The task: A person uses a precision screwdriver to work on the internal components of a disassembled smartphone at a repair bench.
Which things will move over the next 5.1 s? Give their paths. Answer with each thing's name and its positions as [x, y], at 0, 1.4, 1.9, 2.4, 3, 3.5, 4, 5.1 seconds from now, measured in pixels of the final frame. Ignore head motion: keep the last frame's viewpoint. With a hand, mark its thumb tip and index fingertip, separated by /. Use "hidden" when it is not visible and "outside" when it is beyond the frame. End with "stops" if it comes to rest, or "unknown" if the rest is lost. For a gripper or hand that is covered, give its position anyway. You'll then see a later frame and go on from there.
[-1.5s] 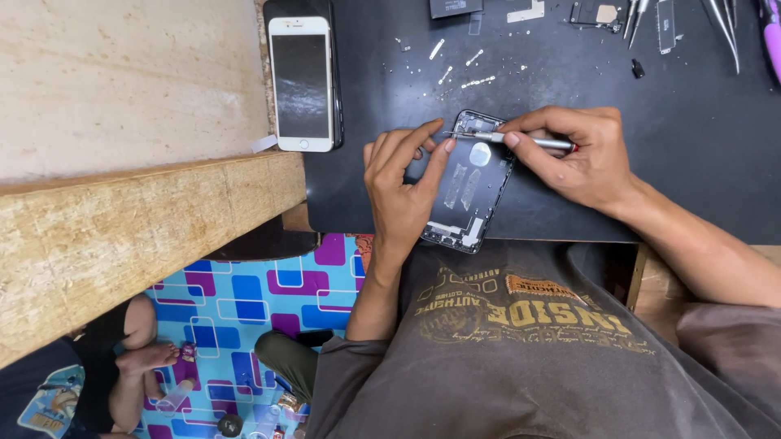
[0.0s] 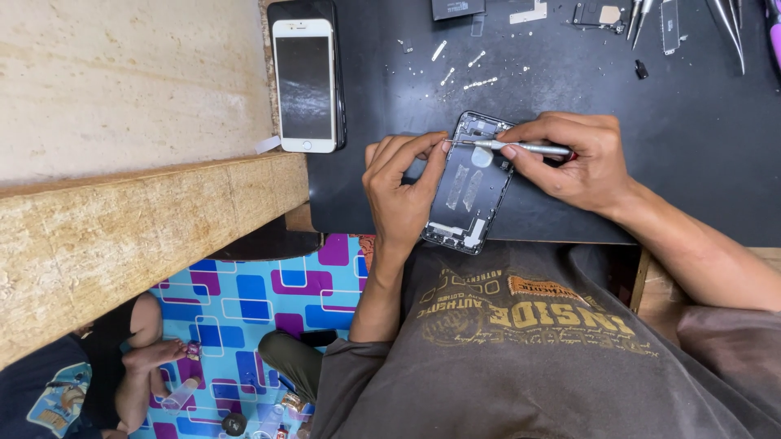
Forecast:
silver precision screwdriver: [512, 146] [545, 124] [537, 132] [532, 132] stops
left hand: [447, 143]/[446, 132] [457, 144]/[454, 132] [461, 141]/[461, 131] stops
right hand: [501, 139]/[498, 139] [543, 133]/[543, 117] [532, 136]/[529, 120] [527, 136]/[525, 121] [525, 138]/[524, 121] [524, 138]/[522, 121] [518, 129]/[523, 120] [510, 128]/[527, 122]

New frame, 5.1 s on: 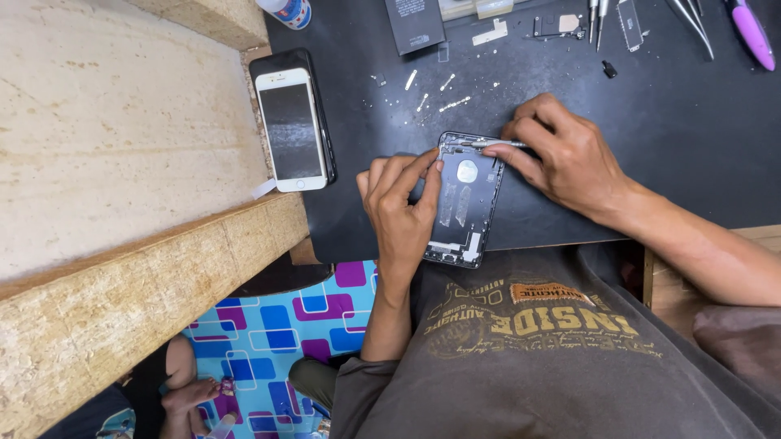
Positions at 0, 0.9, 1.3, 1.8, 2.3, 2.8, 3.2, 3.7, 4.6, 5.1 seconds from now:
silver precision screwdriver: [505, 144] [514, 138] [463, 120] [467, 126] [487, 154] [489, 154] [489, 154] [499, 147] [503, 158] [501, 158]
right hand: [489, 144]/[504, 137] [496, 145]/[511, 134] [452, 131]/[454, 116] [457, 136]/[460, 121] [475, 152]/[476, 149] [475, 152]/[477, 149] [476, 151]/[478, 149] [485, 146]/[486, 140] [493, 156]/[495, 154] [491, 159]/[493, 155]

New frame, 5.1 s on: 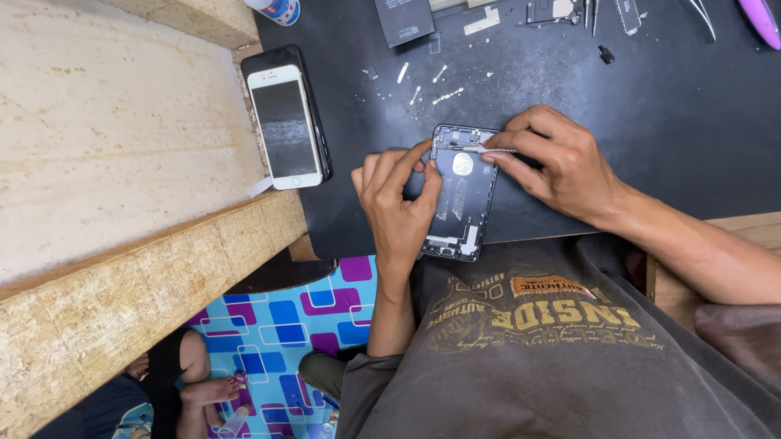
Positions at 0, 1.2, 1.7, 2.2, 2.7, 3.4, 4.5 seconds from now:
silver precision screwdriver: [495, 150] [497, 149] [498, 148] [498, 149] [495, 125] [450, 123] [466, 137]
left hand: [431, 164]/[433, 146] [430, 164]/[433, 146] [430, 164]/[433, 146] [430, 164]/[433, 148] [416, 165]/[423, 150] [424, 164]/[422, 153] [424, 166]/[425, 161]
right hand: [485, 151]/[487, 147] [478, 149]/[488, 139] [481, 144]/[492, 140] [478, 148]/[489, 142] [479, 137]/[484, 122] [439, 126]/[434, 121] [457, 138]/[454, 132]

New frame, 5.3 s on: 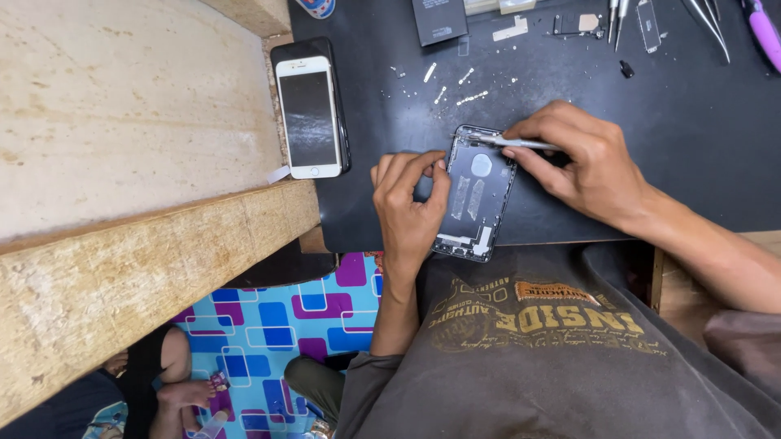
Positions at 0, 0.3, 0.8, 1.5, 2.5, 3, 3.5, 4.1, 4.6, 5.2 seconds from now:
silver precision screwdriver: [517, 143] [519, 169] [516, 176] stops
right hand: [506, 152]/[506, 138] [511, 169]/[510, 163] [509, 175]/[508, 169] [508, 175]/[506, 170] [501, 174]/[503, 166] [498, 174]/[503, 166] [496, 174]/[503, 167] stops

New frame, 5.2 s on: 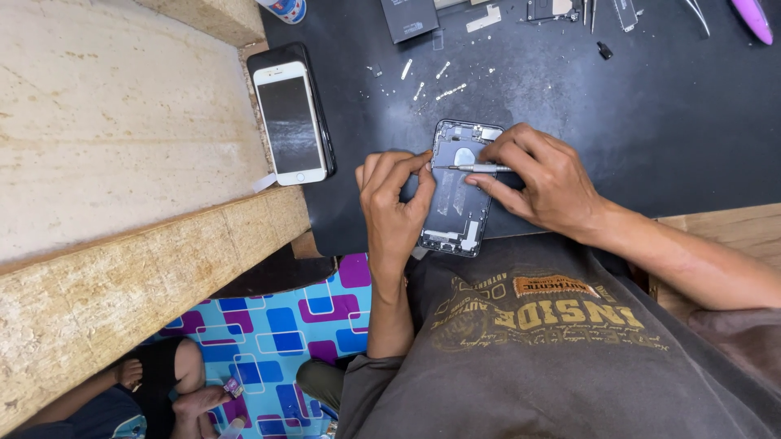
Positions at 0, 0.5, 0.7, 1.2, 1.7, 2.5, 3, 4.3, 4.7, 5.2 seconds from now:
silver precision screwdriver: [493, 168] [503, 149] [499, 150] [497, 150] [497, 149] [507, 140] [503, 141] [517, 135] [517, 126] [535, 109]
left hand: [426, 166]/[434, 157] [425, 165]/[433, 156] [425, 165]/[433, 156] [424, 165]/[433, 156] [425, 165]/[433, 156] [425, 166]/[433, 157] [424, 166]/[432, 157] [460, 195]/[414, 152] [481, 242]/[422, 188] [450, 236]/[420, 178]
right hand: [474, 168]/[482, 162] [487, 153]/[494, 146] [484, 149]/[489, 143] [482, 148]/[487, 142] [482, 146]/[487, 142] [485, 138]/[493, 132] [484, 138]/[492, 132] [496, 133]/[505, 128] [510, 120]/[519, 118] [537, 103]/[538, 101]

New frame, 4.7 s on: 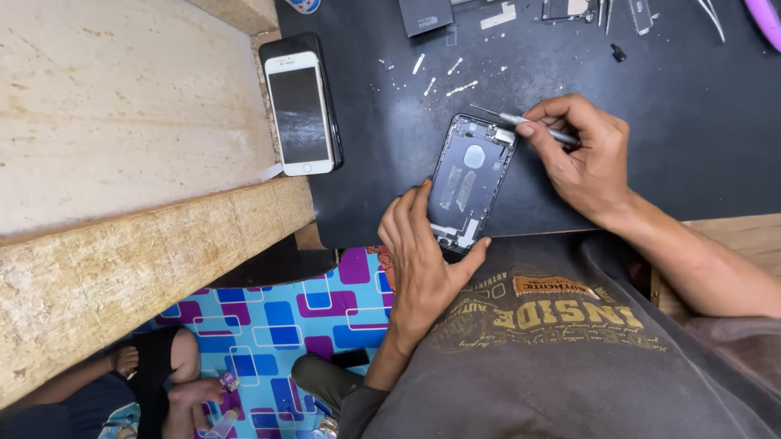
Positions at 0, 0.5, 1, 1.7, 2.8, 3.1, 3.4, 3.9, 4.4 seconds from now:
silver precision screwdriver: [527, 124] [547, 107] [570, 91] [449, 91] [497, 122] [492, 128] [498, 126] [468, 151] [462, 156]
opened smartphone rear housing: [467, 184] [473, 176] [472, 178] [468, 184] [464, 185] [462, 187] [462, 187] [451, 194] [450, 196]
left hand: [486, 240]/[429, 183] [455, 232]/[429, 172] [446, 231]/[431, 171] [446, 233]/[430, 177] [445, 231]/[426, 174] [445, 231]/[426, 175] [444, 231]/[427, 174] [444, 233]/[425, 173] [446, 238]/[425, 185]
right hand: [521, 118]/[530, 117] [549, 101]/[550, 100] [578, 85]/[567, 89] [454, 100]/[448, 93] [492, 132]/[485, 121] [492, 136]/[484, 122] [494, 138]/[487, 127] [470, 160]/[469, 144] [464, 167]/[469, 153]

